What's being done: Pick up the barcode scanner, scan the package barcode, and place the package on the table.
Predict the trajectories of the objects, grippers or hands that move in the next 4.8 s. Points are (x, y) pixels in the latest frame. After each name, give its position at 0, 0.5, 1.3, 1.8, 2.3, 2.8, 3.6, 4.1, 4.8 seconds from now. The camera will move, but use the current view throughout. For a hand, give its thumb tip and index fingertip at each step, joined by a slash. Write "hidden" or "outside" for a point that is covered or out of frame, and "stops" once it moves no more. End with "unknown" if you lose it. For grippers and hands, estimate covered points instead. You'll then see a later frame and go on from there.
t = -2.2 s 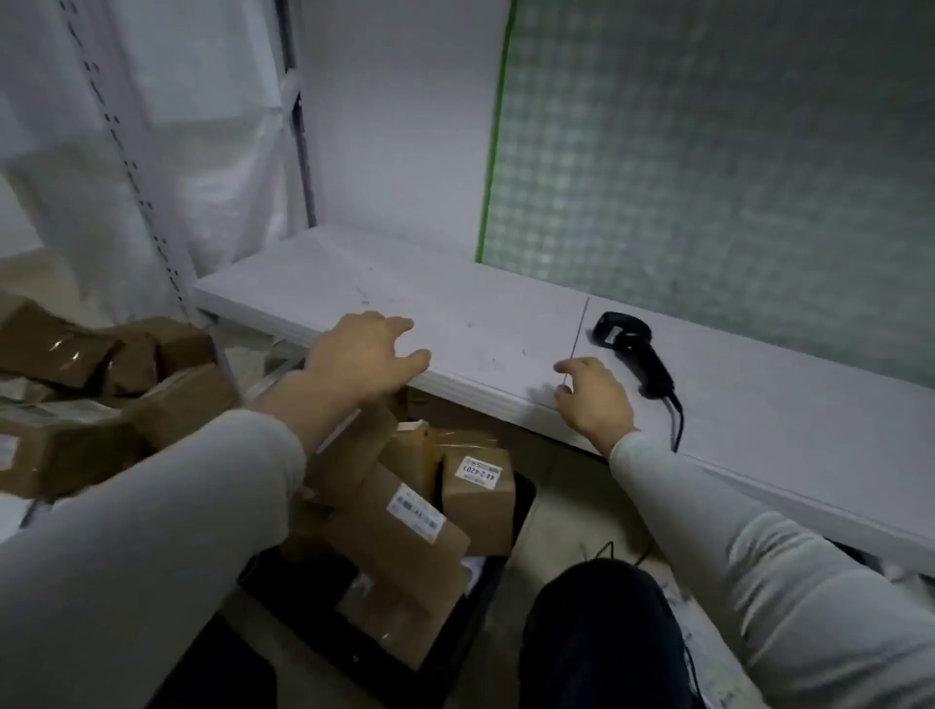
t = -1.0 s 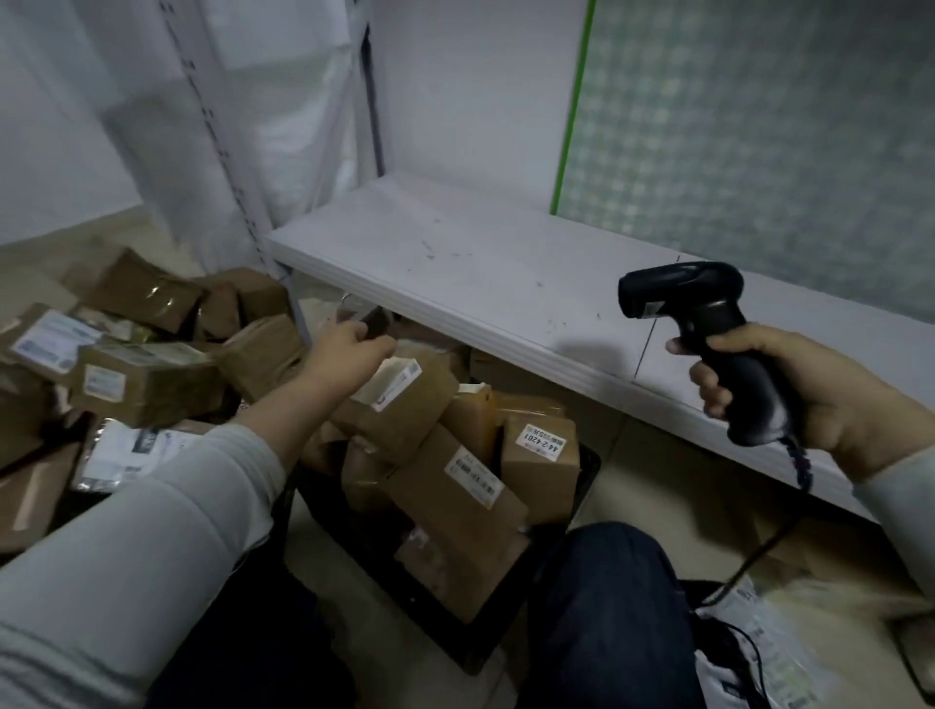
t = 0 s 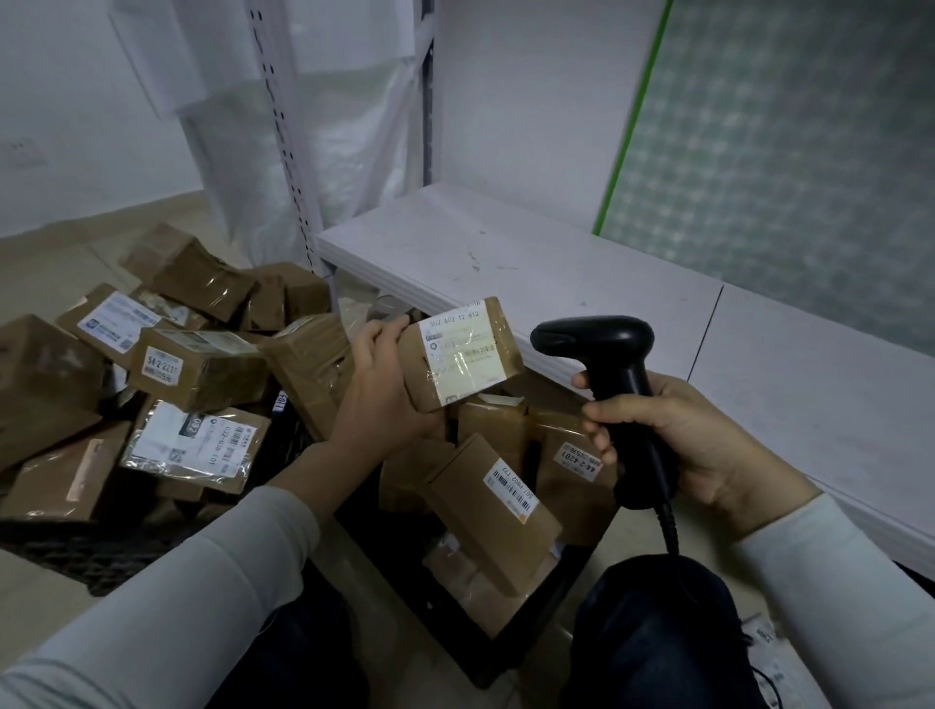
black barcode scanner: (621, 392) (668, 430) (688, 436) (714, 404) (736, 390) (735, 377) (637, 276) (593, 310) (458, 304)
small box with pale yellow label: (459, 352) (471, 341) (464, 343) (471, 323) (478, 320) (478, 322) (522, 240) stops
left hand: (453, 410)/(405, 318) (463, 391)/(402, 290) (432, 393)/(423, 311) (427, 357)/(447, 308) (434, 356)/(458, 303) (443, 362)/(449, 291) (538, 262)/(503, 230) (460, 293)/(438, 264) (328, 339)/(285, 340)
right hand: (585, 418)/(562, 387) (603, 436)/(593, 426) (612, 422)/(601, 439) (648, 370)/(623, 399) (670, 358)/(644, 386) (680, 343)/(643, 367) (618, 270)/(599, 287) (574, 301)/(555, 320) (443, 310)/(449, 344)

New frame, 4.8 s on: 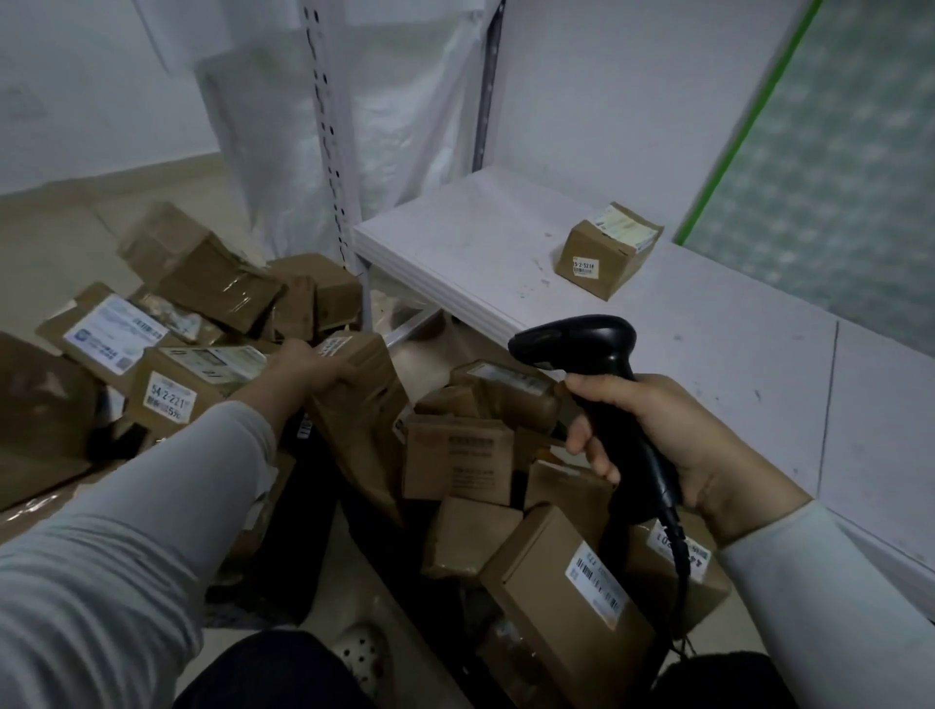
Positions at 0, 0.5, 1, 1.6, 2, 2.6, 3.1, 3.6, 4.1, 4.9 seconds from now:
black barcode scanner: (609, 398) (589, 415) (682, 452) outside outside (914, 524) (780, 440) outside outside outside
long taped cardboard box: (358, 414) (340, 395) (309, 355) (541, 389) (625, 416) (656, 423) (675, 438) (708, 386) (714, 386) (595, 331)
left hand: (373, 373)/(315, 361) (351, 344)/(278, 315) (313, 299)/(203, 264) (431, 343)/(404, 343) (568, 460)/(497, 399) (599, 537)/(505, 373) (577, 418)/(587, 447) (597, 390)/(561, 368) (593, 384)/(553, 357) (461, 334)/(437, 348)
right hand: (564, 386)/(556, 423) (537, 398)/(532, 414) (612, 442)/(616, 455) (931, 510)/(902, 508) (917, 560)/(862, 537) (850, 498)/(835, 492) (727, 425)/(722, 426) outside outside outside

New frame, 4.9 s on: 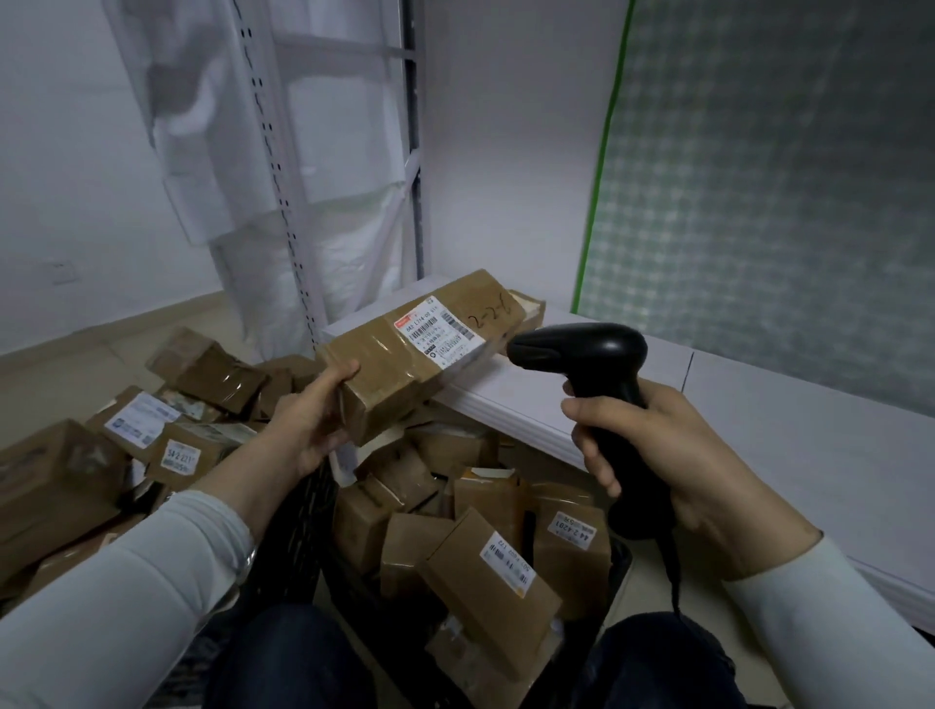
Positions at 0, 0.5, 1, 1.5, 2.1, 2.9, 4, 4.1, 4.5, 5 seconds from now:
black barcode scanner: (614, 409) (515, 355) (492, 339) (484, 336) (504, 385) (555, 493) (567, 515) (573, 507) (614, 465) (614, 466)
long taped cardboard box: (424, 351) (379, 316) (405, 290) (424, 271) stops
flat cardboard box with barcode label: (489, 588) (489, 588) (489, 588) (489, 588) (489, 588) (490, 661) outside outside (473, 472) (502, 450)
left hand: (360, 367)/(352, 381) (352, 309)/(359, 331) (396, 293)/(375, 281) (398, 278)/(392, 274) (399, 374)/(383, 357) (473, 582)/(468, 517) (466, 703)/(471, 656) (480, 706)/(466, 675) (467, 500)/(470, 495) (471, 470)/(480, 473)
right hand: (555, 402)/(557, 407) (481, 350)/(489, 362) (468, 331)/(465, 342) (461, 332)/(464, 337) (478, 391)/(488, 400) (522, 497)/(530, 499) (526, 514)/(535, 513) (533, 510)/(543, 515) (569, 449)/(582, 469) (563, 462)/(587, 454)

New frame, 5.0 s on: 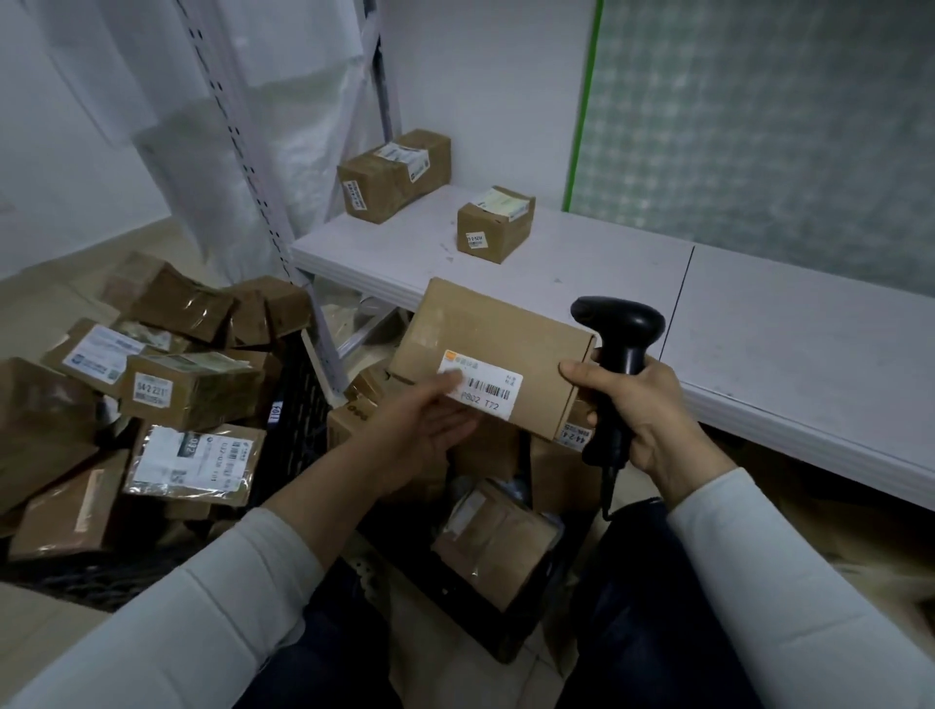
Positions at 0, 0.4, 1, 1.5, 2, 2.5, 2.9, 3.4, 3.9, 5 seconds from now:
black barcode scanner: (617, 365) (625, 332) (577, 363) (588, 314) (592, 278) (584, 284) (576, 328) (597, 361) (628, 344) (641, 345)
flat cardboard box with barcode label: (494, 358) (454, 306) (441, 274) (456, 229) (489, 179) (495, 184) stops
small box with orange tape: (485, 446) (485, 446) (485, 446) (485, 446) (485, 446) (485, 446) (485, 446) (485, 420) (504, 315) (541, 301)
left hand: (462, 381)/(472, 383) (397, 343)/(401, 332) (409, 323)/(405, 318) (419, 262)/(418, 275) (491, 193)/(486, 212) (491, 181)/(489, 211) (469, 303)/(467, 317) (475, 413)/(491, 378) (492, 349)/(486, 302) (533, 333)/(525, 323)
right hand: (561, 365)/(587, 356) (579, 311)/(589, 317) (523, 348)/(538, 373) (544, 298)/(553, 322) (559, 266)/(567, 283) (556, 269)/(559, 281) (544, 319)/(551, 334) (560, 351)/(573, 371) (589, 329)/(596, 342) (597, 333)/(605, 345)

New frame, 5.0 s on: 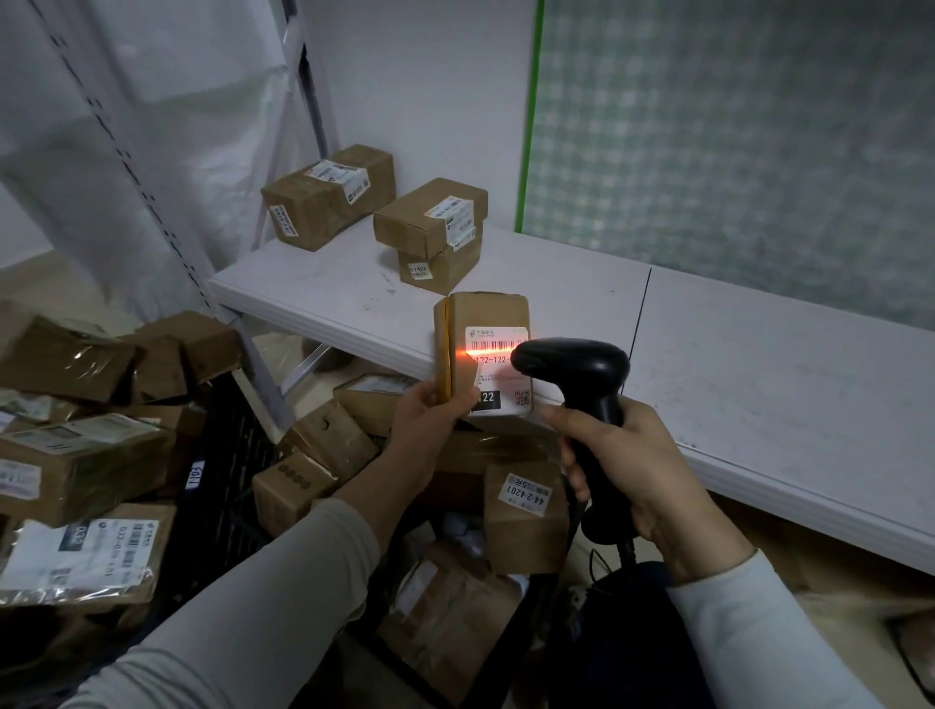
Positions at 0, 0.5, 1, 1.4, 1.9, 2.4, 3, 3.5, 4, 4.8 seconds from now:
black barcode scanner: (593, 421) (588, 420) (591, 405) (594, 397) (582, 384) (616, 404) (638, 428) (592, 451) (634, 438) (633, 417)
small box with orange tape: (484, 354) (474, 349) (478, 341) (487, 313) (509, 273) (501, 267) stops
box with blue handwriting on label: (526, 516) (526, 516) (526, 516) (526, 516) (526, 516) (526, 516) (522, 499) (452, 485) (506, 403) (541, 386)
left hand: (476, 391)/(468, 379) (466, 389)/(458, 376) (470, 376)/(462, 372) (503, 338)/(464, 294) (483, 300)/(492, 270) (538, 466)/(488, 423) (549, 476)/(461, 425) (447, 551)/(385, 410) (500, 487)/(431, 366) (513, 405)/(530, 410)
right hand: (543, 407)/(553, 420) (534, 403)/(549, 429) (543, 383)/(560, 410) (553, 379)/(563, 401) (545, 366)/(556, 386) (574, 384)/(584, 407) (593, 407)/(609, 433) (545, 429)/(560, 449) (583, 415)/(594, 436) (591, 391)/(593, 404)

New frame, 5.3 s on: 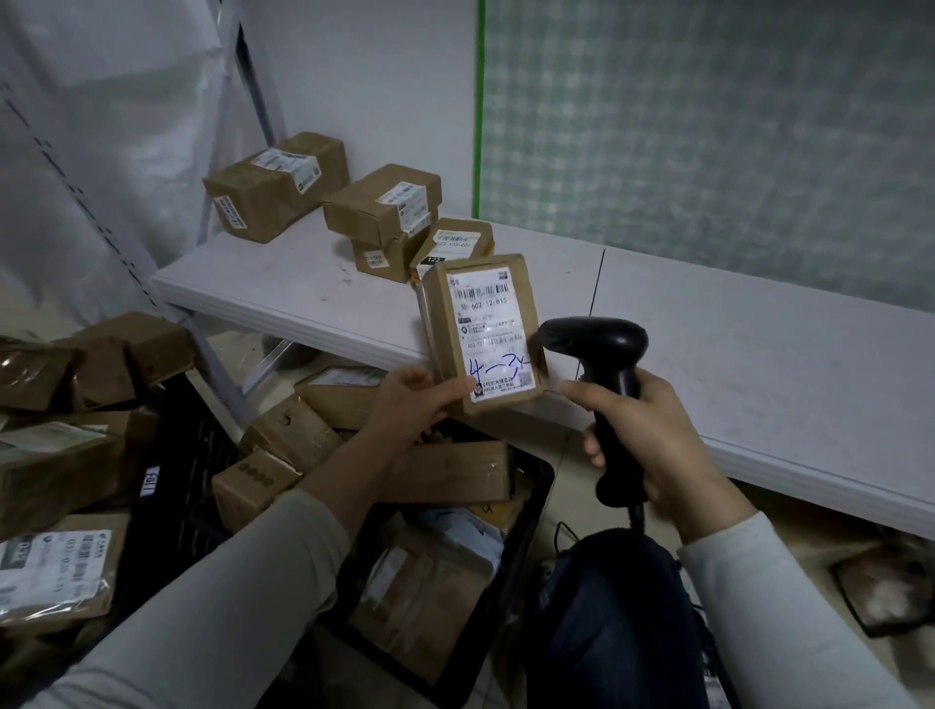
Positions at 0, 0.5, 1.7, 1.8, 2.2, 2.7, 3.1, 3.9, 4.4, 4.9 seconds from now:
black barcode scanner: (611, 392) (599, 404) (597, 322) (574, 288) (490, 247) (518, 277) (504, 263) (486, 219) (482, 299) (460, 422)
small box with pale yellow label: (389, 254) (389, 254) (389, 254) (389, 254) (389, 254) (381, 243) (383, 249) (402, 212) (388, 215) (388, 215)
flat cardboard box with barcode label: (383, 202) (383, 202) (383, 202) (383, 202) (383, 202) (379, 192) (378, 193) (392, 159) (375, 167) (375, 167)
small box with orange tape: (453, 244) (453, 244) (453, 244) (453, 244) (453, 244) (453, 244) (439, 249) (443, 216) (443, 228) (443, 228)
box with blue handwriting on label: (484, 332) (468, 319) (531, 258) (514, 231) (448, 207) (447, 208) (449, 200) (449, 165) (442, 174) (442, 174)
left hand: (469, 381)/(446, 380) (460, 368)/(411, 354) (504, 283)/(498, 288) (489, 250)/(489, 252) (433, 207)/(426, 222) (338, 183)/(410, 200) (357, 198)/(377, 233) (387, 167)/(392, 198) (355, 316)/(355, 317) (325, 550)/(334, 468)
right hand: (561, 380)/(578, 386) (548, 400)/(566, 403) (563, 306)/(571, 299) (540, 277)/(550, 267) (462, 238)/(466, 237) (508, 249)/(500, 253) (497, 231)/(486, 236) (478, 190)/(466, 189) (457, 282)/(441, 298) (417, 412)/(413, 428)

